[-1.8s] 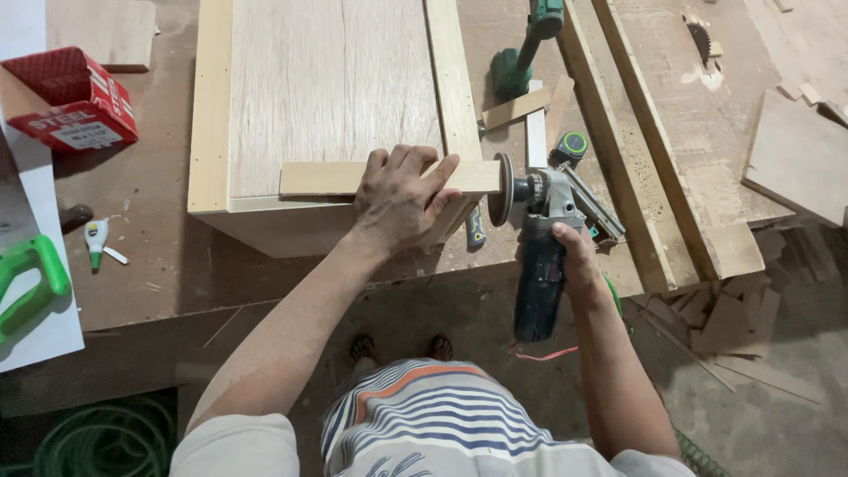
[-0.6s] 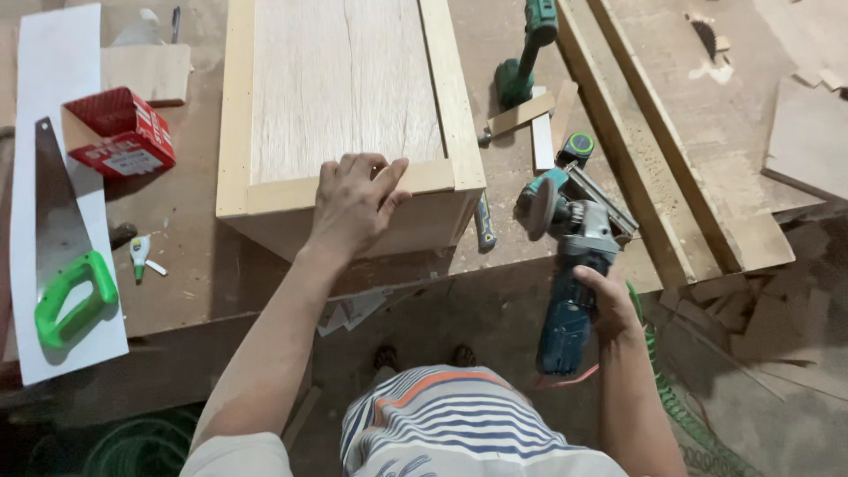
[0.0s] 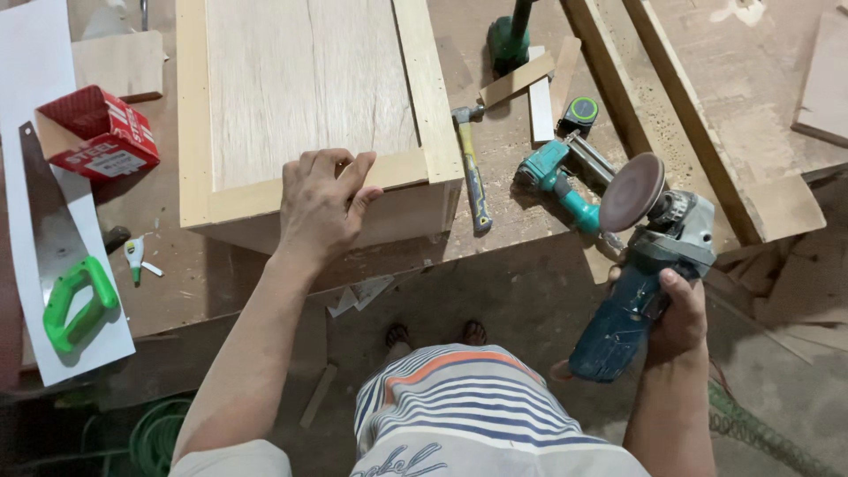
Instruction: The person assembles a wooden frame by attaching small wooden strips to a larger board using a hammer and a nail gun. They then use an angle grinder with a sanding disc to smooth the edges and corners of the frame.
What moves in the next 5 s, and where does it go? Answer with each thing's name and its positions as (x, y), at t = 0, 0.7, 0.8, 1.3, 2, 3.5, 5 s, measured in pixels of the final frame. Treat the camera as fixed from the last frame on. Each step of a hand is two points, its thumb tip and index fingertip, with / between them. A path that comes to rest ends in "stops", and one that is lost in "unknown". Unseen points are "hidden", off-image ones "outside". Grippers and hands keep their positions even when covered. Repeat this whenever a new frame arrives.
blue angle grinder with sanding disc: (649, 272) (563, 226) (560, 228) (558, 229) (556, 244) (693, 106) (679, 124)
light wooden trim strip: (321, 186) (374, 179) (371, 180) (370, 178) (372, 176) (332, 174) (336, 187)
yellow-handled claw hammer: (472, 168) (472, 168) (472, 168) (472, 168) (472, 168) (472, 168) (583, 130)
left hand: (379, 188)/(371, 158) (436, 183)/(432, 149) (436, 183)/(431, 149) (438, 182)/(434, 147) (438, 182)/(433, 148) (379, 181)/(368, 149) (392, 194)/(382, 149)
right hand: (662, 273)/(642, 239) (543, 211)/(543, 190) (540, 208)/(539, 186) (538, 214)/(536, 191) (543, 226)/(547, 206) (674, 126)/(713, 87) (547, 147)/(547, 141)

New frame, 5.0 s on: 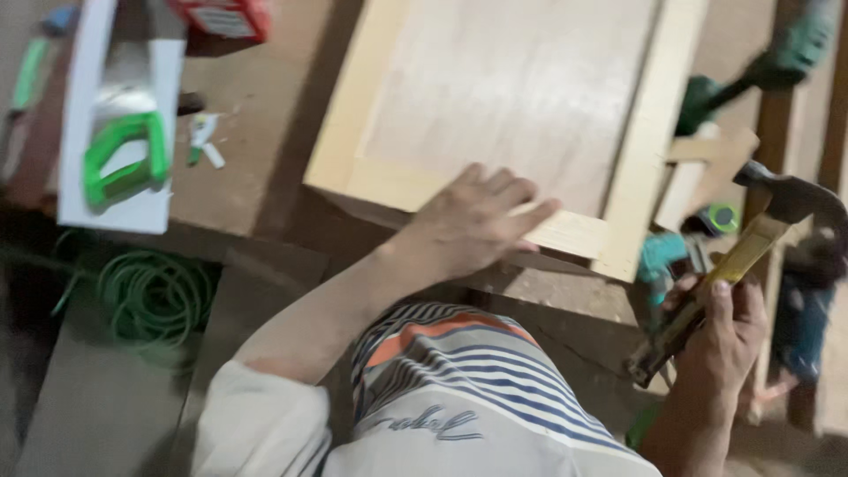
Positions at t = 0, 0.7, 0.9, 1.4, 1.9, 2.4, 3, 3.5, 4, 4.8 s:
yellow-handled claw hammer: (735, 258) (622, 305) (666, 310) (680, 327) (625, 306) (620, 294) (642, 290) (528, 151) (665, 139) (657, 201)
left hand: (534, 249)/(555, 200) (540, 242)/(552, 201) (539, 243)/(551, 200) (539, 241)/(550, 202) (540, 239)/(551, 200) (535, 243)/(546, 204) (529, 252)/(541, 201) (537, 241)/(553, 205) (508, 234)/(524, 204) (514, 243)/(515, 203)
right hand: (713, 276)/(714, 268) (654, 345)/(693, 299) (664, 347)/(705, 303) (708, 345)/(721, 317) (680, 351)/(694, 300) (680, 333)/(688, 276) (693, 334)/(686, 283) (556, 215)/(530, 153) (694, 177)/(665, 134) (724, 227)/(687, 184)

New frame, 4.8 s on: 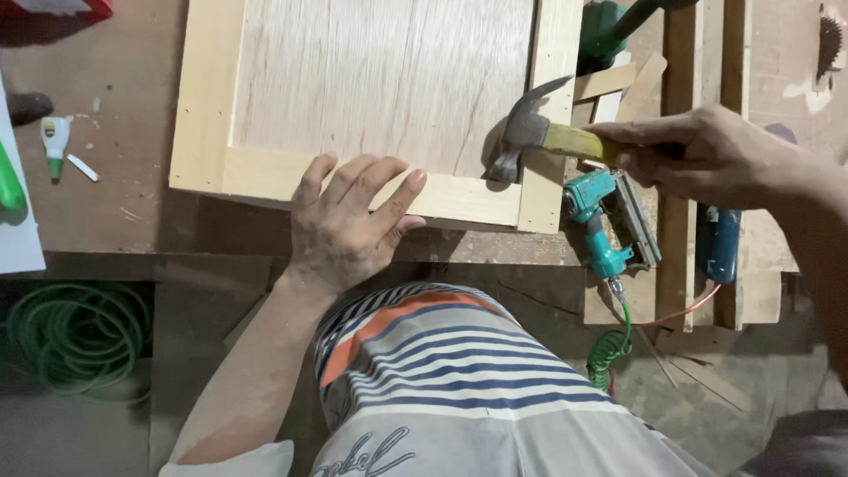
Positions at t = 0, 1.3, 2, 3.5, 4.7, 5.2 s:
light wooden trim strip: (371, 188) (385, 193) (393, 191) (372, 193) stops
yellow-handled claw hammer: (580, 143) (437, 63) (417, 51) (718, 137) hidden hidden
teal pneumatic nail gun: (603, 221) (603, 221) (603, 221) (603, 221) (666, 199) (648, 221)
left hand: (428, 218)/(422, 174) (410, 198)/(416, 177) (420, 203)/(415, 190) (480, 218)/(474, 172) (506, 228)/(509, 183) (405, 213)/(401, 171)
right hand: (640, 163)/(601, 123) (473, 95)/(442, 64) (446, 84)/(415, 53) (736, 161)/(745, 119) (650, 225)/(660, 226) (633, 278)/(625, 242)

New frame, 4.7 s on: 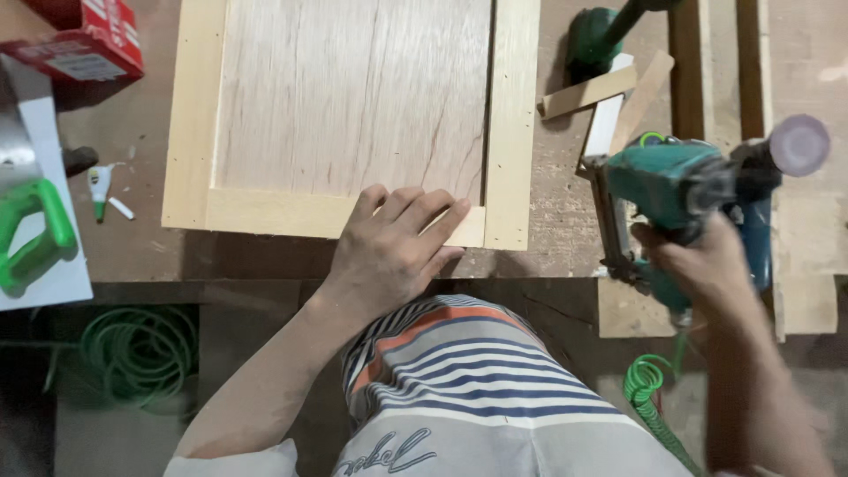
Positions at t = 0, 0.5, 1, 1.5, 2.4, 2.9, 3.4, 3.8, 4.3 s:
yellow-handled claw hammer: hidden hidden hidden hidden (652, 237) (652, 237) (652, 237) (652, 237) (663, 181)
teal pneumatic nail gun: (659, 205) (599, 235) (557, 233) (490, 206) (279, 185) (274, 181) (491, 187) (570, 189) (562, 228)
left hand: (462, 247)/(461, 203) (364, 238)/(356, 199) (360, 241)/(350, 194) (256, 229)/(236, 186) (194, 186)/(206, 189) (232, 233)/(215, 182) (214, 238)/(216, 192) (221, 242)/(216, 188) (200, 251)/(200, 203)
right hand: (640, 234)/(652, 234) (585, 294)/(583, 256) (545, 295)/(534, 238) (487, 276)/(496, 234) (300, 246)/(319, 213) (293, 244)/(315, 213) unknown

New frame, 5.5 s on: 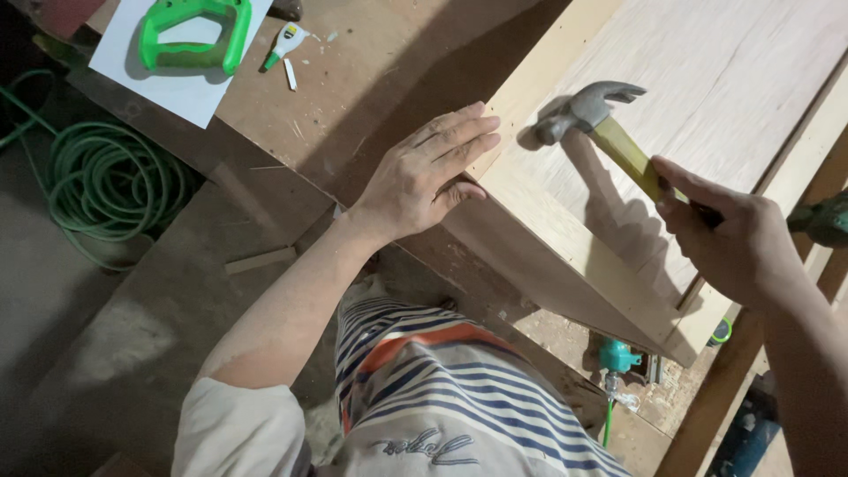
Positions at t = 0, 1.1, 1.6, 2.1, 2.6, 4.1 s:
yellow-handled claw hammer: (629, 155) (699, 357) stops
teal pneumatic nail gun: (625, 355) (657, 326) (787, 405) (664, 267) (631, 246) outside
left hand: (490, 192)/(498, 132) (486, 196)/(505, 157) (497, 197)/(517, 153) (443, 203)/(483, 139) (438, 223)/(475, 126) outside
right hand: (664, 215)/(654, 175) (623, 324)/(636, 323) (751, 453)/(750, 441) (697, 343)/(633, 302) (595, 294)/(619, 259) outside

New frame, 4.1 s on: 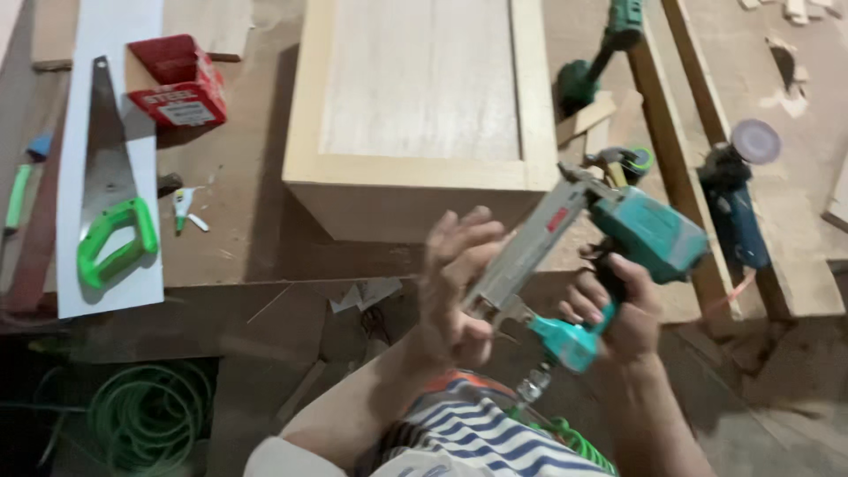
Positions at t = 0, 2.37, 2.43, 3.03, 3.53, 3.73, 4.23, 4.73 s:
teal pneumatic nail gun: (603, 252) (622, 232) (646, 227) (627, 169) (614, 191) (610, 192) (627, 163) (627, 163)
plywood box with framed panel: (421, 66) (421, 66) (421, 66) (421, 66) (421, 66) (436, 20) (435, 26) (382, 16)
left hand: (476, 352)/(501, 256) (199, 90)/(224, 74) (247, 104)/(245, 94) (378, 181)/(364, 151) (339, 154)/(295, 127) (322, 149)/(292, 148) (291, 149)/(294, 148) (185, 130)/(170, 129)
right hand: (621, 252)/(592, 266) (580, 225)/(573, 232) (608, 215)/(611, 238) (621, 192)/(650, 169) (580, 210)/(612, 181) (579, 210)/(609, 187) (578, 158)/(553, 134) (486, 161)/(475, 140)

